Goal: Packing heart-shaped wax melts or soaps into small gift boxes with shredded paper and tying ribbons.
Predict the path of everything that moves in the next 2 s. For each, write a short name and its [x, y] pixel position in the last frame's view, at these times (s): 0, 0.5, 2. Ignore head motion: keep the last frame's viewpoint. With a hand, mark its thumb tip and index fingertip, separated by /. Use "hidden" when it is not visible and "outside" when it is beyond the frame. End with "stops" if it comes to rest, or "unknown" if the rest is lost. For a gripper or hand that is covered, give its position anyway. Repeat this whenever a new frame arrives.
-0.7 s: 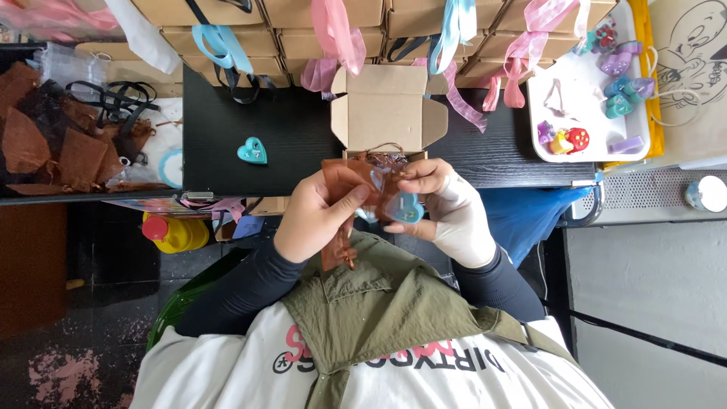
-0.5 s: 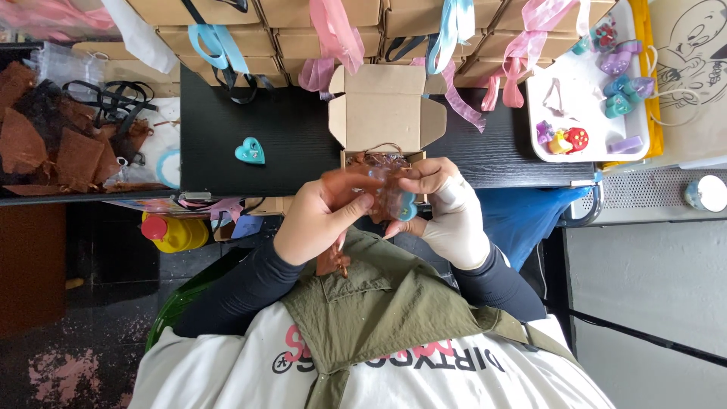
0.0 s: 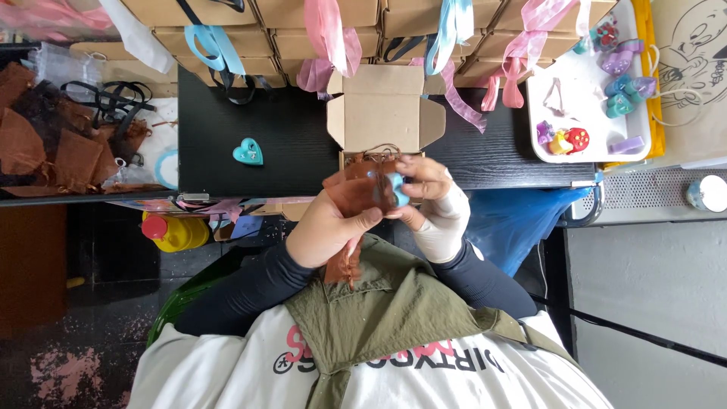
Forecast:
brown organza pouch: [357, 199] [350, 215] [364, 272]
light blue heart in clear wrap: [391, 191] [377, 203] [377, 264]
left hand: [377, 212]/[384, 186] [387, 224]/[397, 188] [361, 249]/[403, 239]
right hand: [388, 217]/[408, 191] [379, 214]/[394, 200] [395, 280]/[399, 235]

